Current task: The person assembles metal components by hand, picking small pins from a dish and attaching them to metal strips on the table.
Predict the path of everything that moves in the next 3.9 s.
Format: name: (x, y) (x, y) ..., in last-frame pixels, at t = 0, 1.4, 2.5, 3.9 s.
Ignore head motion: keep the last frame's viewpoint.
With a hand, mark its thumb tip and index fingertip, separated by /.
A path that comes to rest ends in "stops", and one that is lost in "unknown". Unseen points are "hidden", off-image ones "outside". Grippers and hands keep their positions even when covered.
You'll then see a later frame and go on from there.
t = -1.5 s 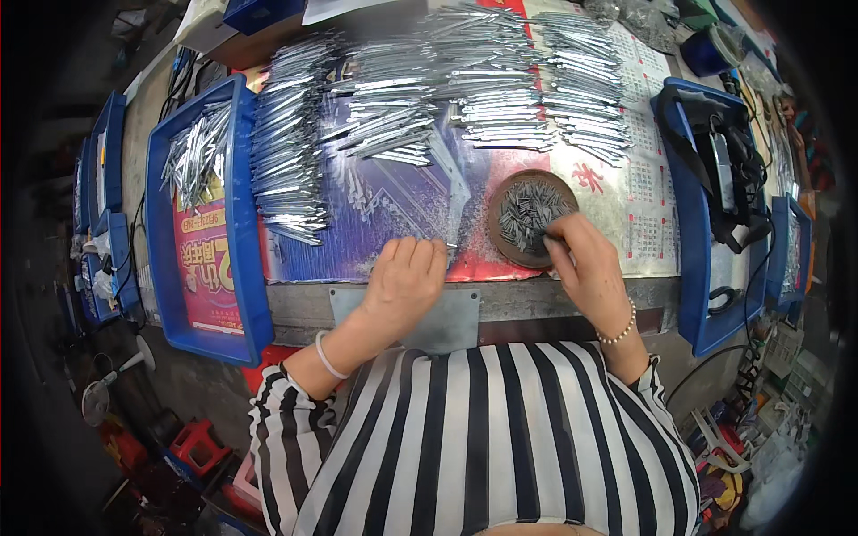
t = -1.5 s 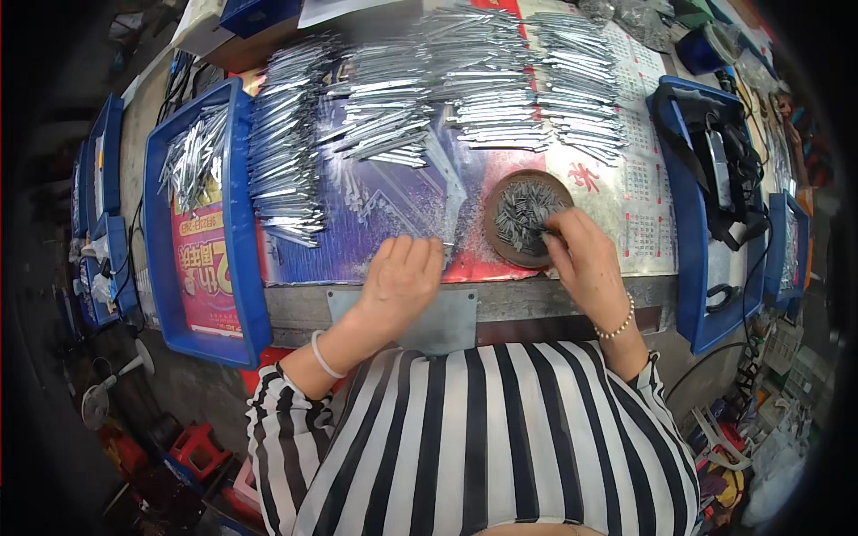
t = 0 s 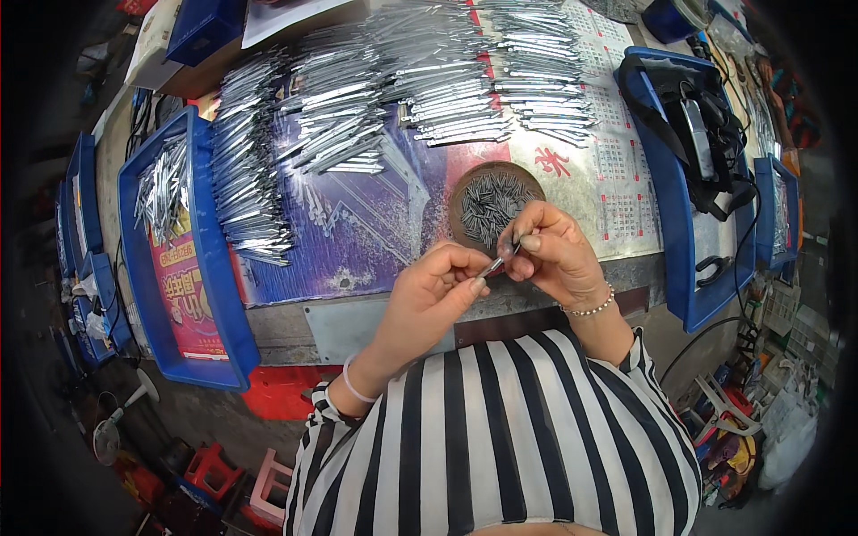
flat silver metal strip: (491, 268) (491, 284) (495, 286) (264, 119)
small gray metal pin: (516, 248) (506, 276) (505, 279) hidden
left hand: (479, 283)/(490, 264) (476, 294)/(480, 280) (482, 297)/(482, 287) (251, 143)/(259, 126)
right hand: (527, 242)/(528, 234) (521, 278)/(515, 270) (514, 271)/(513, 272) (498, 276)/(503, 273)

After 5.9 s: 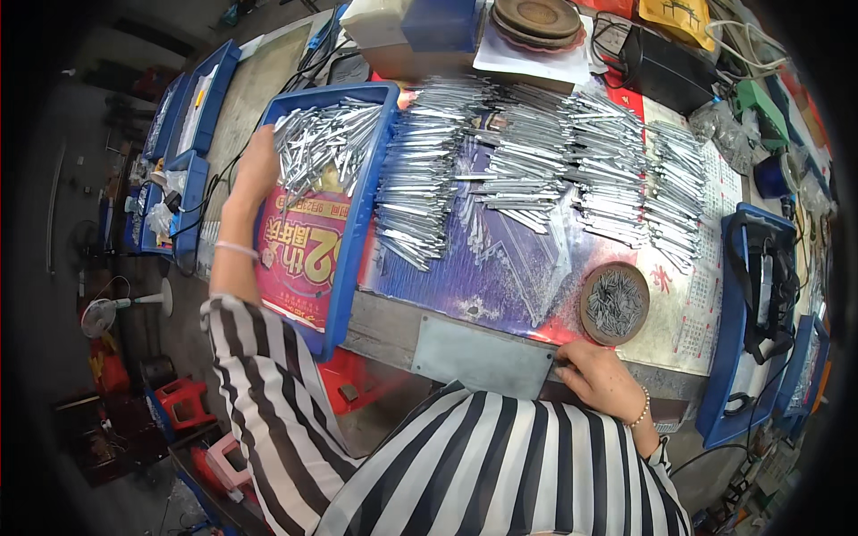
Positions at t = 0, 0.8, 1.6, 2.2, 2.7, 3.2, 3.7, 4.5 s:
small bunch of silver metal strips: (286, 145) (528, 278) stops
flat silver metal strip: hidden hidden (493, 299) (557, 331) (548, 326) (554, 332) (596, 348) (591, 354)
small gray metal pin: hidden hidden hidden hidden hidden (623, 294) (614, 336) (604, 348)
left hand: (267, 147)/(269, 134) (492, 282)/(512, 254) (494, 307)/(509, 295) (555, 330)/(567, 339) (556, 340)/(549, 330) (559, 342)/(572, 334) (580, 357)/(585, 345) (580, 362)/(582, 357)
right hand: (562, 375)/(562, 358) (569, 383)/(572, 366) (615, 337)/(619, 326) (621, 310)/(626, 302) (627, 303)/(631, 296) (631, 306)/(629, 300) (624, 328)/(622, 326) (610, 346)/(609, 346)

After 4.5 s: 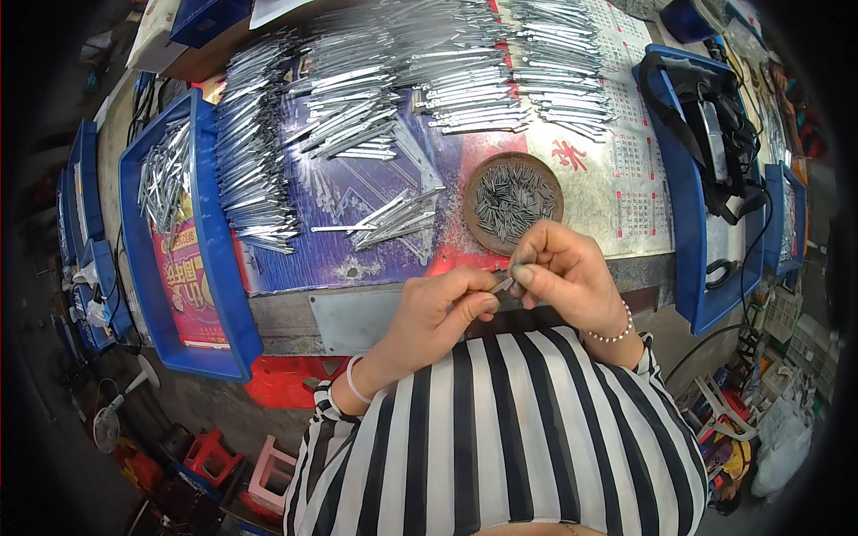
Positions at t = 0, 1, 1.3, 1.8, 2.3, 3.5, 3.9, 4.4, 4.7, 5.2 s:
flat silver metal strip: (500, 285) hidden hidden hidden (496, 283) (503, 289) (492, 301) (494, 316) (481, 305) (398, 166)
flat silver metal strip: (342, 228) (354, 217) (349, 226) (444, 287) (467, 276) (488, 290) (501, 296) (499, 306) (491, 299) (400, 165)
small gray metal pin: hidden hidden hidden hidden (528, 237) (520, 279) (521, 290) (514, 302) (511, 288) hidden
left hand: (491, 298)/(493, 290) (344, 233)/(343, 220) (339, 235)/(338, 227) (458, 306)/(453, 295) (488, 294)/(486, 294) (493, 304)/(491, 288) (485, 309)/(491, 290) (488, 316)/(492, 301) (490, 307)/(486, 294) (391, 175)/(395, 163)
right hand: (518, 271)/(518, 270) (512, 275)/(513, 266) (528, 229)/(531, 212) (524, 212)/(527, 202) (535, 234)/(531, 226) (529, 278)/(534, 255) (529, 287)/(532, 266) (525, 298)/(522, 283) (519, 279)/(520, 279) (540, 261)/(525, 236)

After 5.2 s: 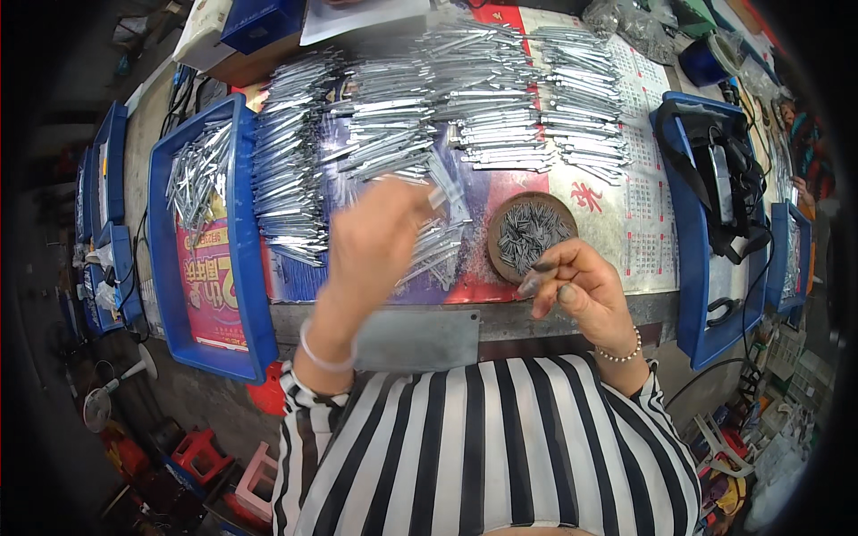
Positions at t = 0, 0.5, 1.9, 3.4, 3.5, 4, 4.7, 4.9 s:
flat silver metal strip: hidden hidden (415, 211) (475, 313) (494, 299) (512, 298) stops
small gray metal pin: hidden hidden hidden (543, 261) (548, 270) (534, 286) (521, 296) (525, 295)
left hand: (427, 204)/(432, 194) (392, 79)/(387, 72) (395, 232)/(406, 207) (482, 306)/(489, 285) (492, 304)/(499, 286) (505, 303)/(510, 293) (506, 311)/(507, 304) (503, 311)/(504, 303)
right hand: (554, 292)/(541, 269) (536, 317)/(534, 301) (537, 282)/(538, 265) (547, 264)/(552, 260) (551, 266)/(558, 261) (543, 282)/(538, 275) (526, 295)/(528, 293) (528, 293)/(528, 293)

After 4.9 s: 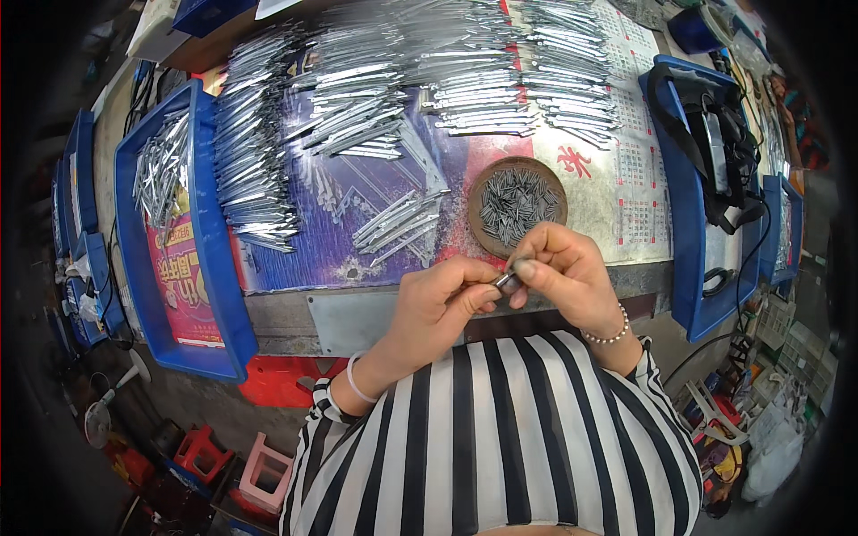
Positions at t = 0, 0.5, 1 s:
flat silver metal strip: (501, 280) (396, 204) hidden
left hand: (490, 288)/(491, 279) (407, 211)/(407, 197) (386, 207)/(382, 194)
right hand: (517, 269)/(517, 268) (527, 265)/(516, 261) (534, 231)/(536, 216)

